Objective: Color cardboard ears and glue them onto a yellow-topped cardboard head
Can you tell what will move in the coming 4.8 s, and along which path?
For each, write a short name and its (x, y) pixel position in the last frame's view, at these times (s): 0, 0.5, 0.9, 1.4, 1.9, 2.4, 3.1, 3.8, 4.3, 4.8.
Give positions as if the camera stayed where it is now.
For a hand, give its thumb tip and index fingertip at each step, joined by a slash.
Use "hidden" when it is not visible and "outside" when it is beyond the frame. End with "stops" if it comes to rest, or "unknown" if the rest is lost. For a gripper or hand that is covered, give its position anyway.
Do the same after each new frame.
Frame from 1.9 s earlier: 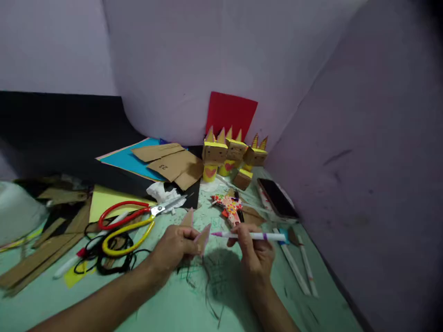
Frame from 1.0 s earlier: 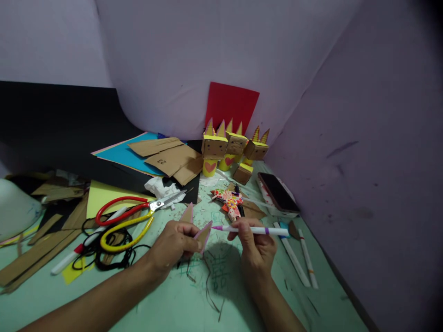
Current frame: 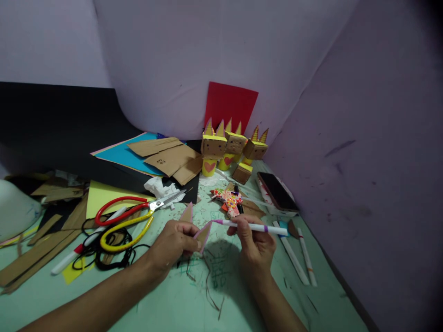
pink-edged cardboard triangle ear: (204, 235) (203, 235) (203, 235) (203, 237) (203, 237) (204, 236) (203, 231) (212, 231) (172, 188) (194, 217)
white marker with pink and purple ends: (252, 226) (249, 227) (249, 227) (249, 230) (247, 229) (249, 228) (248, 227) (242, 221) (238, 226) (218, 228)
small white marker cap: (282, 231) (279, 229) (278, 230) (279, 235) (276, 234) (279, 233) (259, 245) (255, 233) (245, 243) (217, 250)
left hand: (203, 245)/(202, 246) (204, 246)/(202, 246) (203, 245)/(203, 246) (207, 241)/(201, 246) (206, 243)/(203, 247) (203, 245)/(203, 246) (202, 242)/(204, 243) (215, 245)/(210, 243) (178, 201)/(171, 200) (195, 224)/(189, 235)
right hand: (240, 219)/(233, 225) (238, 220)/(231, 226) (239, 221)/(232, 227) (237, 223)/(230, 227) (233, 223)/(227, 229) (237, 221)/(230, 226) (228, 216)/(232, 210) (221, 223)/(232, 210) (220, 225)/(224, 210) (215, 240)/(206, 222)

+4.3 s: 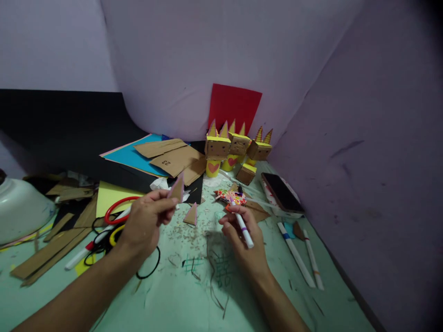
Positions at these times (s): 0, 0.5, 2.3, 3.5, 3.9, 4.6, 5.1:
pink-edged cardboard triangle ear: (178, 188) (199, 217) (201, 226) stops
white marker with pink and purple ends: (243, 227) (223, 228) (253, 223) (233, 229) (231, 233) (310, 282) (229, 325)
small white marker cap: hidden hidden (192, 208) (204, 232) (205, 234) (336, 254) hidden
small white marker cap: (250, 243) (222, 251) (277, 240) (261, 226) (258, 229) (289, 307) (218, 246)
left hand: (184, 201)/(178, 200) (200, 224)/(194, 234) (192, 216)/(190, 210) (209, 230)/(211, 238) (206, 233)/(210, 238) (208, 230)/(209, 226) (219, 303)/(209, 323)
right hand: (225, 225)/(229, 211) (220, 240)/(212, 223) (258, 211)/(228, 212) (233, 212)/(224, 230) (231, 212)/(222, 231) (317, 263)/(298, 279) unknown

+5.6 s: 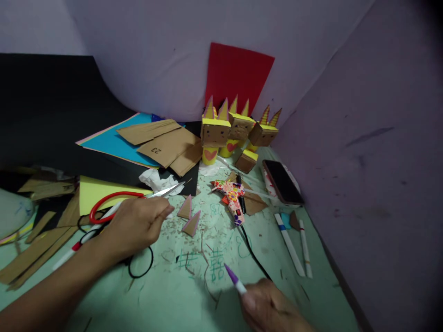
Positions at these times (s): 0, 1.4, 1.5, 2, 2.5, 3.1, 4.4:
pink-edged cardboard triangle ear: (192, 224) (205, 227) (208, 227) (197, 221) (195, 218) (197, 222) (198, 221)
white marker with pink and purple ends: (242, 290) (225, 224) (228, 224) (231, 225) (254, 267) (235, 246) (233, 247)
small white marker cap: hidden hidden hidden hidden (277, 313) (261, 273) (262, 261)
left hand: (170, 214)/(164, 226) (199, 241)/(196, 222) (204, 239)/(200, 226) (196, 232)/(192, 233) (194, 230)/(190, 231) (197, 232)/(191, 234) (199, 233)/(194, 235)
right hand: (240, 297)/outside (209, 232)/(219, 220) (212, 231)/(221, 219) (225, 214)/(228, 198) (234, 244)/(238, 242) (217, 231)/(215, 229) (213, 232)/(212, 243)

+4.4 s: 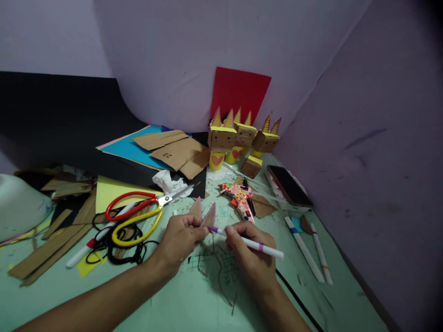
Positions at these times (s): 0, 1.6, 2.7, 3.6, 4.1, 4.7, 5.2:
white marker with pink and purple ends: (246, 242) (264, 228) (246, 232) (353, 267) (344, 269) (345, 280) (345, 280)
white marker with red and orange ends: (320, 253) (320, 253) (320, 253) (320, 253) (320, 253) (331, 252) (212, 230)
small white marker cap: (278, 254) (298, 243) (281, 233) (389, 309) hidden hidden hidden
small white marker cap: hidden hidden (201, 230) (307, 221) hidden hidden hidden
right hand: (226, 227)/(225, 240) (246, 216)/(244, 215) (233, 225)/(229, 234) (313, 254)/(299, 239) (354, 278)/(317, 239) (332, 248)/(330, 256) (217, 235)/(218, 247)

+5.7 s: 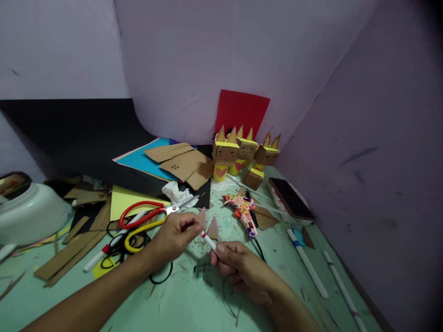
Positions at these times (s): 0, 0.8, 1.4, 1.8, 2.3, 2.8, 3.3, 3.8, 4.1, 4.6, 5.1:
white marker with red and orange ends: (212, 244) (218, 244) (229, 232) (237, 234) (228, 240) (221, 238) (220, 238) (233, 232) (241, 226) (286, 224) (255, 223)
small white marker cap: hidden hidden hidden (187, 218) (196, 216) (197, 218) (201, 223) (228, 197) (260, 213) (311, 223) (266, 202)
small white marker cap: hidden hidden hidden (234, 260) hidden hidden hidden (235, 264) (216, 239) (198, 219) (184, 218)
right hand: (215, 243)/(215, 263) (216, 246)/(215, 264) (227, 232)/(223, 243) (234, 227)/(229, 223) (224, 238)/(214, 234) (220, 242)/(208, 235) (220, 243)/(208, 237) (232, 229)/(223, 235) (230, 230)/(228, 226) (261, 217)/(261, 218) (240, 220)/(235, 225)

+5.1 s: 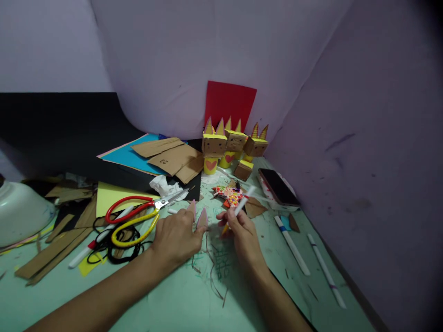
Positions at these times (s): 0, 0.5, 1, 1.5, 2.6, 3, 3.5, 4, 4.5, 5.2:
pink-edged cardboard triangle ear: (202, 219) (201, 218) (193, 213) (197, 221) stops
white marker with red and orange ends: (237, 210) (226, 214) (229, 212) (242, 229) (236, 232) (237, 231) stops
small white marker cap: (251, 191) (232, 191) (232, 187) (267, 240) (260, 240) (261, 241) (260, 237) stops
left hand: (203, 223)/(196, 210) (205, 218)/(201, 227) (198, 222)/(197, 225) (202, 229)/(201, 232) (203, 231)/(209, 229) stops
right hand: (225, 210)/(222, 215) (217, 207)/(215, 215) (232, 208)/(223, 212) (226, 221)/(220, 219) (220, 223)/(213, 226) (220, 222)/(214, 225) (220, 221)/(214, 225) (220, 221)/(214, 225) (221, 221)/(215, 224) (220, 220)/(215, 220)

